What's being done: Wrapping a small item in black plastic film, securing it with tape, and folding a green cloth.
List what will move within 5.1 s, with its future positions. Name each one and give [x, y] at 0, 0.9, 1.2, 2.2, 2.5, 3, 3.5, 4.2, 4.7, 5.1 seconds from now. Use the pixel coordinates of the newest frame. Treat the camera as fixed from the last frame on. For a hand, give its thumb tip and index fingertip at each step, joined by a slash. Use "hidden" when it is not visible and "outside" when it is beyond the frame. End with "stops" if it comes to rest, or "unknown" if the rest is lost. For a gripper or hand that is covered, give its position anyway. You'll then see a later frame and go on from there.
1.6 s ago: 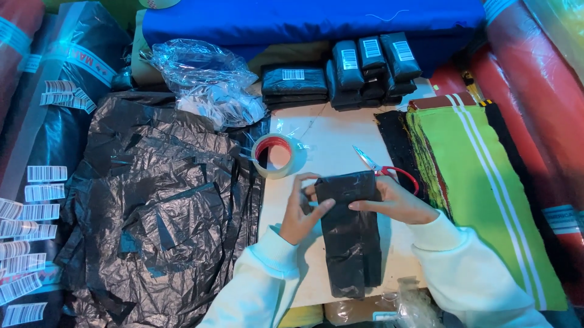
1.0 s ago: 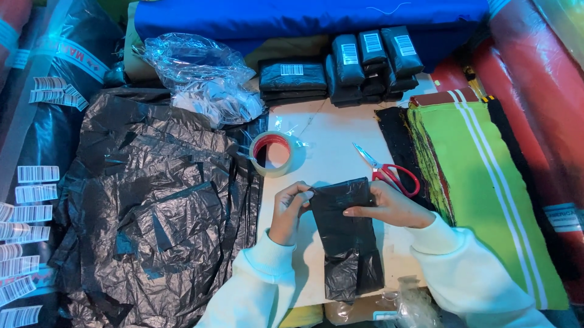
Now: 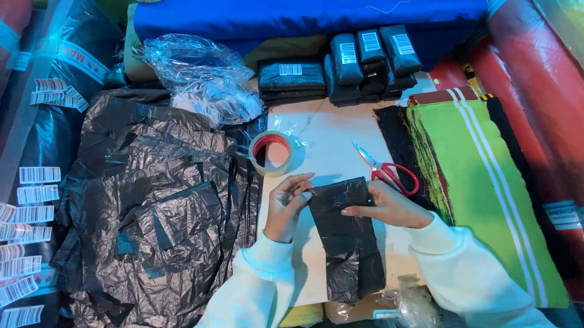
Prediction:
black plastic-wrapped package: [347, 237] [346, 237] [346, 237] [345, 236] [343, 235] [348, 204] [340, 196] [340, 209] [347, 227] [320, 207]
left hand: [309, 193]/[314, 179] [294, 187]/[301, 206] [298, 184]/[301, 207] [325, 196]/[319, 170] [318, 192]/[307, 180] [349, 219]/[330, 239] [339, 212]/[338, 229] [333, 213]/[314, 238] [329, 233]/[307, 248] [294, 203]/[286, 192]
right hand: [342, 211]/[339, 209] [359, 207]/[357, 205] [345, 211]/[341, 207] [352, 188]/[341, 173] [356, 183]/[346, 170] [377, 155]/[370, 140] [337, 211]/[335, 205] [351, 190]/[343, 173] [369, 173]/[366, 175] [355, 180]/[356, 169]

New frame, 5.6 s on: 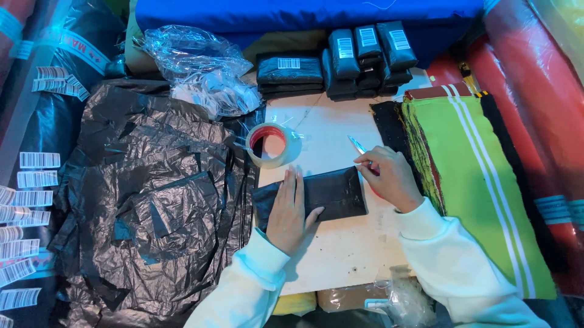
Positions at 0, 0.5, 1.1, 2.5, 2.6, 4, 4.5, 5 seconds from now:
black plastic-wrapped package: [313, 198] [308, 193] [308, 200] [337, 198] [334, 198] [308, 204] [315, 202] [316, 203]
left hand: [321, 203]/[303, 173] [316, 200]/[295, 169] [291, 195]/[288, 181] [343, 245]/[358, 225] [345, 229]/[358, 209] [324, 218]/[327, 184] [327, 206]/[323, 195] [326, 201]/[322, 199]
right hand: [360, 166]/[358, 164] [310, 209]/[307, 177] [317, 224]/[301, 190] [365, 230]/[362, 208] [362, 230]/[362, 207] [333, 223]/[329, 192] [334, 189]/[337, 170] [343, 190]/[345, 188]

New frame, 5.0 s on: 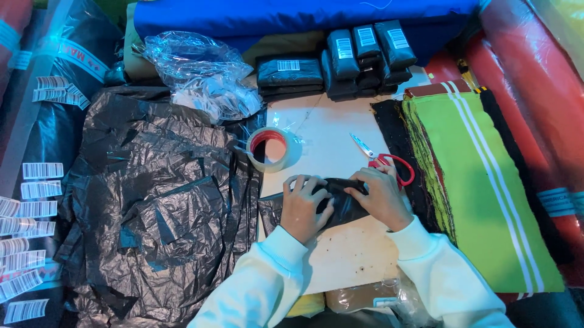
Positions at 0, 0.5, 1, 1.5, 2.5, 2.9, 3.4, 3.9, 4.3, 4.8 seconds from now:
black plastic-wrapped package: [321, 203] [320, 206] [319, 206] [317, 207] [317, 205] [315, 208] [313, 209] [309, 211] stops
left hand: [331, 201]/[327, 199] [328, 199]/[325, 197] [328, 199]/[323, 191] [328, 199]/[321, 188] [327, 198]/[321, 186] [335, 201]/[334, 197] [338, 207]/[333, 200] [350, 231]/[344, 214] [343, 214]/[337, 216] [340, 217]/[335, 220]
right hand: [348, 189]/[350, 187] [357, 192]/[355, 192] [348, 187]/[349, 184] [347, 195]/[347, 200] [335, 232]/[334, 194] [348, 236]/[346, 200] [356, 216]/[352, 213] [359, 211]/[360, 210] [360, 205]/[358, 203] [346, 196]/[345, 195]

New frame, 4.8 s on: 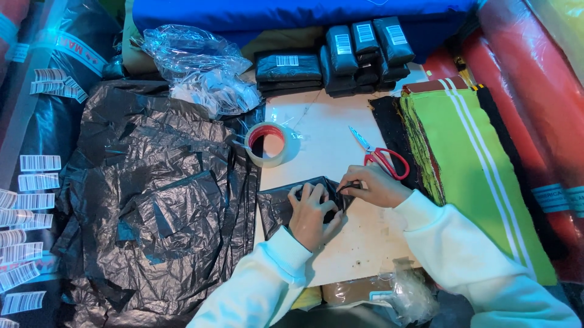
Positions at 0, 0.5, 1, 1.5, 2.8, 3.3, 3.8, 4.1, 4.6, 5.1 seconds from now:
black plastic-wrapped package: [305, 206] [305, 206] [304, 206] [307, 200] [328, 171] stops
left hand: [338, 212]/[332, 215] [337, 214]/[335, 206] [339, 217]/[338, 205] [342, 224]/[343, 210] [315, 207]/[315, 210] [320, 225]/[315, 220] [329, 221]/[320, 221] [327, 227]/[319, 223] [325, 218]/[318, 217] [317, 206]/[313, 204]
right hand: [343, 192]/[342, 190] [347, 189]/[346, 182] [349, 193]/[348, 189] [361, 201]/[358, 187] [341, 212]/[329, 207] [330, 224]/[328, 216] [331, 223]/[329, 216] [330, 217]/[329, 211] [329, 216]/[333, 214] [333, 209]/[336, 202]

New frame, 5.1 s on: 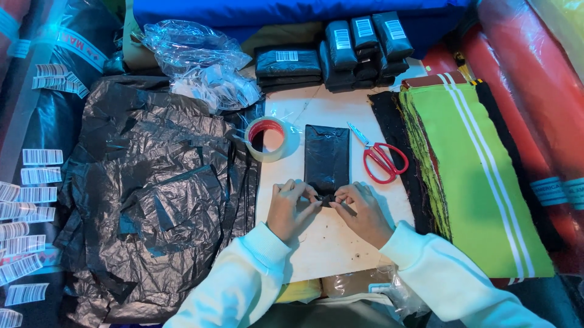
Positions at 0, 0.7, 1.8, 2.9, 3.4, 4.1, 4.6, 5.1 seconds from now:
left hand: [318, 201]/[313, 199] [319, 200]/[314, 194] [318, 199]/[317, 196] [318, 178]/[316, 181] [317, 175]/[312, 180] [318, 177]/[314, 176] [350, 217]/[337, 190] [343, 215]/[332, 186]
right hand: [333, 204]/[336, 197] [329, 201]/[327, 200] [332, 196]/[333, 196] [333, 177]/[333, 180] [334, 177]/[333, 179] [335, 176]/[335, 179] [334, 175]/[337, 177] [329, 139]/[322, 134]

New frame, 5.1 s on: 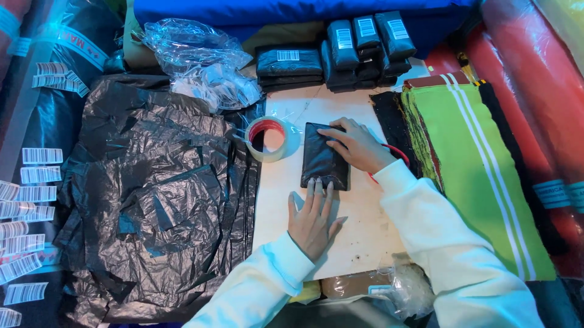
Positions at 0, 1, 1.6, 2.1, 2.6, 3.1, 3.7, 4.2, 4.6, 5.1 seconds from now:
black plastic-wrapped package: [326, 157] [331, 166] [331, 166] [332, 165] [330, 165] [330, 168] [334, 164] stops
small piece of clear tape: hidden hidden hidden hidden hidden [295, 138] [286, 149] [316, 177] [316, 182] [316, 182]
left hand: [343, 217]/[332, 188] [320, 226]/[319, 193] [321, 225]/[319, 191] [324, 225]/[322, 192] [326, 223]/[325, 192] [322, 221]/[325, 192] stops
right hand: [329, 140]/[322, 134] [313, 176]/[315, 177] [309, 173]/[310, 168] [320, 179]/[310, 164] [324, 182]/[320, 180] [301, 140]/[299, 150] [288, 148]/[284, 151] [330, 199]/[316, 181] [329, 200]/[318, 183] [332, 188]/[317, 185]

